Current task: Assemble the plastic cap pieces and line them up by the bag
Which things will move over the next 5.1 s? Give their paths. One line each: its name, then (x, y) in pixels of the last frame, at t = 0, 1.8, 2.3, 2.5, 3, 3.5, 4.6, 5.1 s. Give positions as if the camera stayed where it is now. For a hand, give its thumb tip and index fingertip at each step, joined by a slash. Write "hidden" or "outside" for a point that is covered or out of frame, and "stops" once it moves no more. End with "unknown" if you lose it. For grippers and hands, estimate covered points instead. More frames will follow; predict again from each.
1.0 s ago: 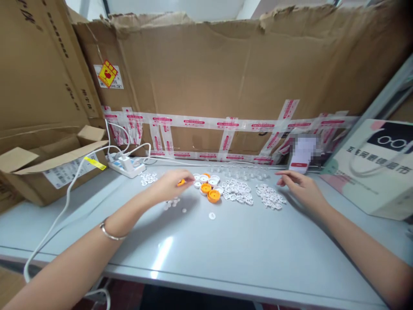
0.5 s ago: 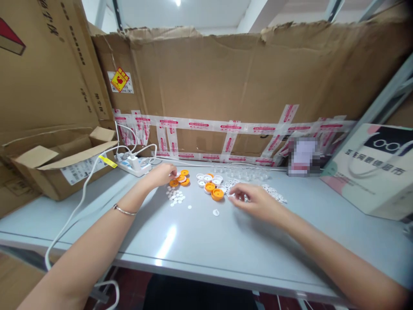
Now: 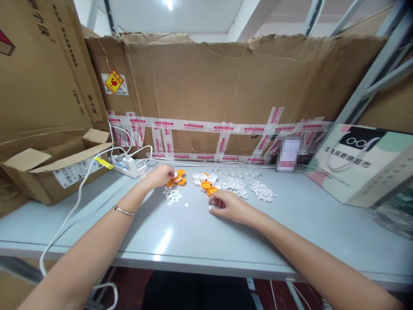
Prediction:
small white disc: (211, 208) (213, 215) (209, 207) (209, 205) (214, 184) (220, 176) (221, 199) (213, 205)
round white cap base: hidden hidden hidden hidden hidden (175, 175) (209, 202) (209, 206)
left hand: (171, 176)/(173, 178) (171, 165)/(175, 150) (174, 178)/(179, 180) (174, 178)/(178, 179) (173, 177)/(175, 179) (175, 176)/(176, 178) (203, 204)/(207, 207) (206, 210)/(212, 203)
right hand: (211, 211)/(210, 206) (240, 199)/(230, 195) (209, 209)/(208, 208) (209, 206)/(207, 205) (214, 186)/(217, 187) (220, 176)/(225, 175) (220, 201)/(218, 199) (212, 209)/(211, 202)

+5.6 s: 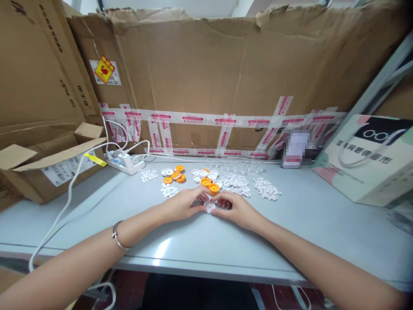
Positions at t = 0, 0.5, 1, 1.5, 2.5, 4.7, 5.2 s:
small white ring: hidden hidden hidden (161, 175) (205, 199) hidden hidden
left hand: (207, 211)/(213, 199) (149, 180)/(149, 181) (145, 186)/(146, 187) (161, 176)/(161, 177) (207, 200)/(207, 202) unknown

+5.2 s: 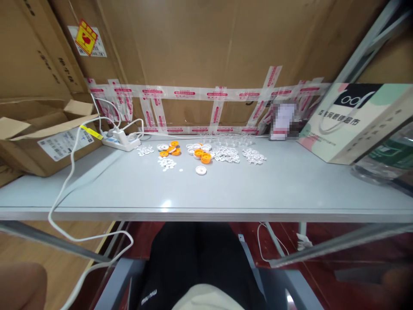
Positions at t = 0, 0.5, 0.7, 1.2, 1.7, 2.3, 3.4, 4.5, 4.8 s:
tiny white plug: (181, 170) (181, 170) hidden hidden hidden hidden (182, 170) (194, 171) hidden

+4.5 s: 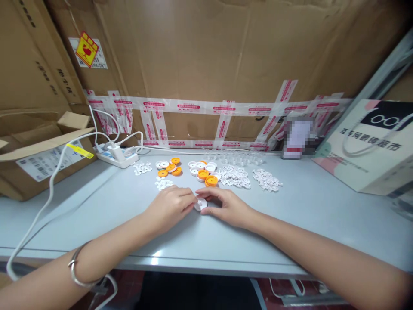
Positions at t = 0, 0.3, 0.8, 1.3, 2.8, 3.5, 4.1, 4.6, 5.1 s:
left hand: (195, 202)/(195, 206) (193, 205)/(197, 209) (171, 187)/(173, 185) (164, 196)/(161, 196) (190, 223)/(204, 211) (188, 221)/(203, 210) (185, 220)/(203, 211) (184, 221)/(202, 211) (181, 214)/(197, 204)
right hand: (202, 213)/(196, 195) (202, 212)/(196, 194) (202, 212)/(196, 197) (203, 214)/(198, 192) (208, 204)/(202, 206) (209, 208)/(201, 209) (209, 210)/(202, 211) (209, 205)/(203, 206) (209, 182)/(211, 174)

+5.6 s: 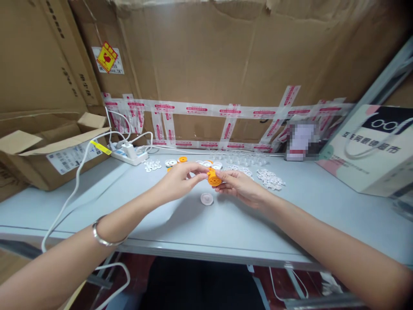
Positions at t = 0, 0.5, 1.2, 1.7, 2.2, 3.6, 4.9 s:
round orange cap: (214, 177) (205, 186) (207, 194) (208, 196) (209, 198) (209, 200) (207, 197)
left hand: (207, 175)/(211, 175) (204, 188)/(203, 188) (203, 196)/(202, 196) (204, 197)/(205, 198) (202, 198)/(208, 205) (203, 202)/(210, 210) (212, 204)/(216, 188)
right hand: (215, 172)/(210, 181) (212, 199)/(215, 182) (209, 206)/(212, 187) (209, 207)/(213, 188) (210, 209)/(213, 190) (212, 209)/(217, 194) (241, 181)/(241, 176)

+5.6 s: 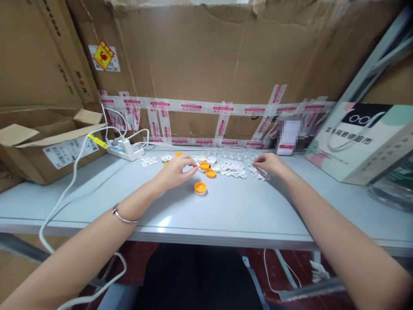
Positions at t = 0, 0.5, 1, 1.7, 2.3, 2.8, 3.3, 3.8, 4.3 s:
white spindle piece: hidden (258, 164) (221, 148) (198, 128) (198, 127) (202, 136) (202, 134) (206, 135) (205, 137)
white perforated wheel: hidden hidden hidden hidden (232, 159) (224, 149) (206, 133) (207, 135) (207, 136)
left hand: (198, 168)/(199, 171) (197, 168)/(198, 172) (202, 161)/(205, 159) (200, 134)/(201, 130) (199, 133)/(202, 126) (202, 140)/(203, 137) (201, 141)/(208, 128) (203, 143)/(211, 127) (203, 143)/(208, 133)
right hand: (253, 165)/(254, 166) (260, 166)/(258, 165) (227, 154)/(226, 152) (234, 146)/(234, 148) (232, 158)/(232, 161) (223, 147)/(227, 148) (206, 129)/(200, 134) (211, 133)/(207, 136) (210, 136)/(205, 138)

